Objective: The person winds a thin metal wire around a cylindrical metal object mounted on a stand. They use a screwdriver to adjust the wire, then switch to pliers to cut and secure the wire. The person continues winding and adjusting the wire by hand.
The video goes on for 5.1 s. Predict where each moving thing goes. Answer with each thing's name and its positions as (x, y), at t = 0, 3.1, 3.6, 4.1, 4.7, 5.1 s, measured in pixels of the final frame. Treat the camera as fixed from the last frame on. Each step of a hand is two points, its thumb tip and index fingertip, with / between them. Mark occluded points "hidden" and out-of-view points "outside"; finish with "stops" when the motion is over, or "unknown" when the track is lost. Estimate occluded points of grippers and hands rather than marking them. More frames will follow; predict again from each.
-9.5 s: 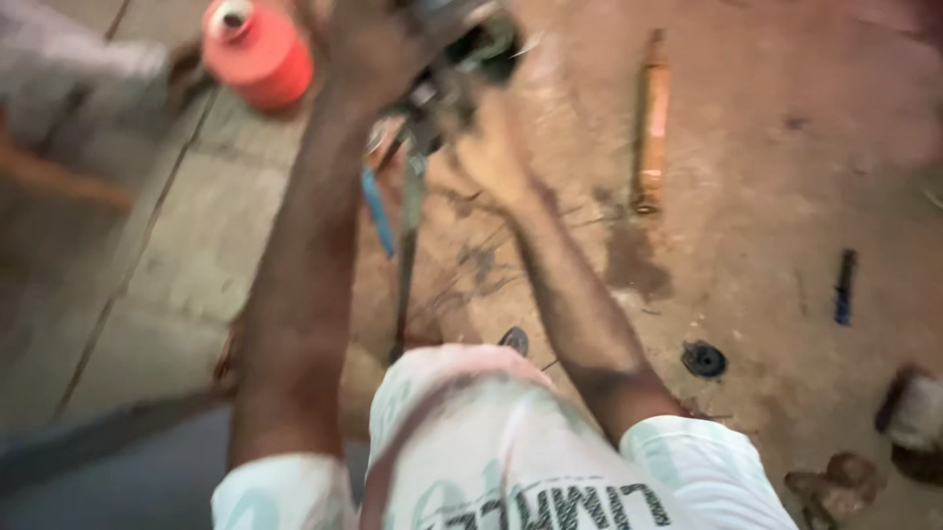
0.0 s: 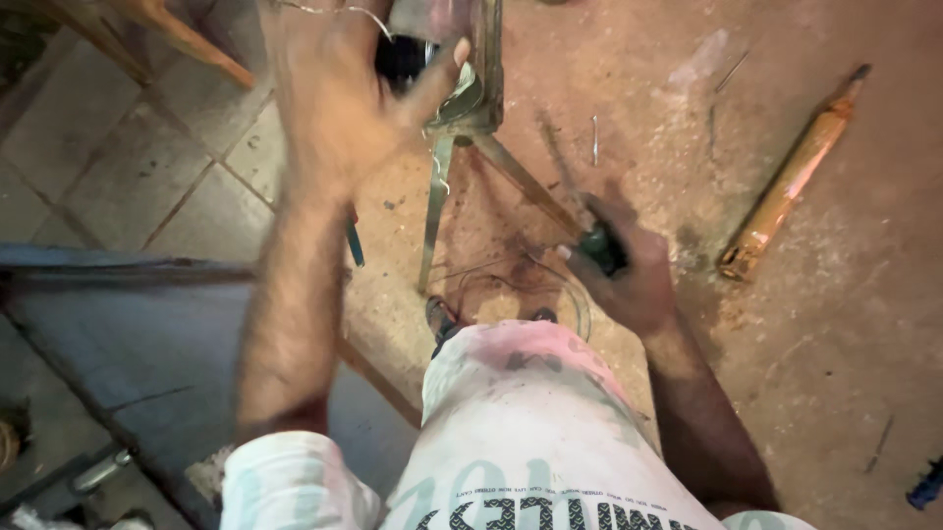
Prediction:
green-handled screwdriver: (586, 228) (590, 229) (573, 207) (595, 226) (562, 267) (421, 449)
right hand: (563, 246)/(579, 196) (588, 257)/(589, 194) (569, 231)/(586, 187) (583, 244)/(590, 212) (570, 286)/(549, 261) (466, 404)/(410, 394)

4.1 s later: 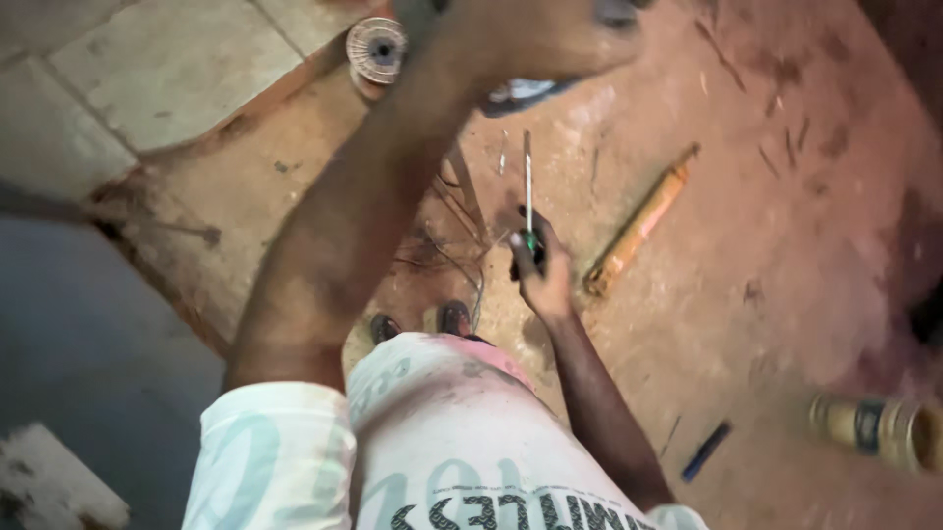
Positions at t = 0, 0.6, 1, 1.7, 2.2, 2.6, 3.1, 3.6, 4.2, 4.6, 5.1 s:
green-handled screwdriver: (529, 221) (484, 257) (328, 427) outside outside outside outside outside hidden hidden hidden
metal cylinder winding drum: hidden hidden hidden hidden hidden hidden hidden hidden (565, 11) (441, 126) (351, 169)
thin metal wire: hidden hidden hidden hidden hidden outside hidden hidden (313, 312) (359, 283) hidden
left hand: (635, 41)/(633, 11) (412, 261)/(398, 246) (322, 461)/(278, 454) outside outside outside outside outside (279, 367)/(273, 353) (277, 310)/(271, 294) (280, 303)/(263, 281)
right hand: (515, 236)/(523, 208) (487, 276)/(470, 250) (387, 379)/(325, 366) (309, 420)/(282, 411) (270, 443)/(244, 444) (295, 471)/(262, 472) (326, 482)/(304, 464) (371, 417)/(357, 394) outside (451, 15)/(453, 6) (407, 11)/(424, 16)

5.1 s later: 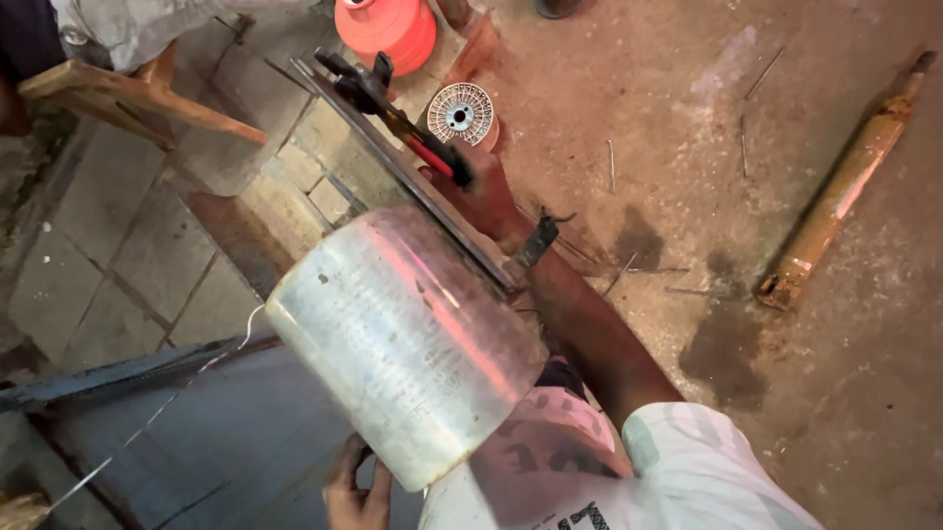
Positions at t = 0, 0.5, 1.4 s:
metal cylinder winding drum: (405, 342) (421, 347) (441, 291)
red and yellow pliers: (420, 147) (399, 118) (385, 40)
left hand: (386, 452)/(372, 431) (396, 450)/(381, 433) (401, 438)/(392, 419)
right hand: (420, 171)/(440, 162) (422, 147)/(416, 105) (419, 79)/(433, 57)

